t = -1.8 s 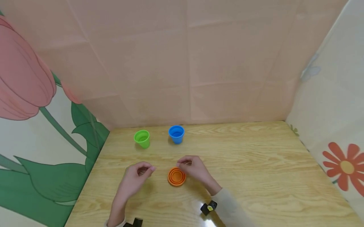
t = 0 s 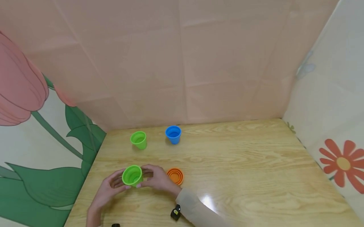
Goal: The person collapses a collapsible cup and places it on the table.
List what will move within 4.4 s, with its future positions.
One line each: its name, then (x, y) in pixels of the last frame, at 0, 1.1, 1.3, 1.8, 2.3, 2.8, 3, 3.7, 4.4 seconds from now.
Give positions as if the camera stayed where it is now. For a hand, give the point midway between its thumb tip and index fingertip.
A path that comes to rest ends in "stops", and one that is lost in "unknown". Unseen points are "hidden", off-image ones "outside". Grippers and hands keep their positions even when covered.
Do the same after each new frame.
green collapsible cup: (133, 176) (159, 165) (168, 164) (188, 161) (199, 160) (200, 163) (201, 165) (202, 172) (199, 172)
left hand: (135, 178) (162, 166) (171, 164) (191, 161) (202, 160) (203, 162) (204, 163) (203, 164) (201, 165)
right hand: (143, 178) (170, 165) (179, 164) (199, 162) (210, 161) (210, 163) (210, 164) (212, 167) (212, 161)

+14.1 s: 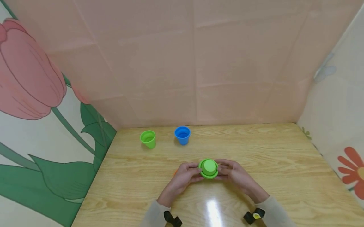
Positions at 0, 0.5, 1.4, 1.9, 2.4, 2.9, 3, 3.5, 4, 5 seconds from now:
green collapsible cup: (209, 169) (208, 171) (208, 176) (208, 177) (209, 175) (210, 174) (210, 174) (210, 174) stops

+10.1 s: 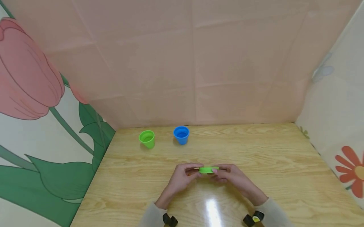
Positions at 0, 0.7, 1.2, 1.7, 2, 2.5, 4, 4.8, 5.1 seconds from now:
green collapsible cup: (208, 170) (207, 172) (207, 173) (203, 172) (194, 170) (175, 170) (141, 178) (143, 178) (144, 180)
left hand: (210, 171) (207, 170) (207, 171) (203, 170) (193, 167) (175, 169) (142, 175) (144, 176) (144, 177)
right hand: (219, 171) (220, 167) (221, 171) (217, 171) (208, 168) (188, 169) (154, 178) (156, 179) (157, 179)

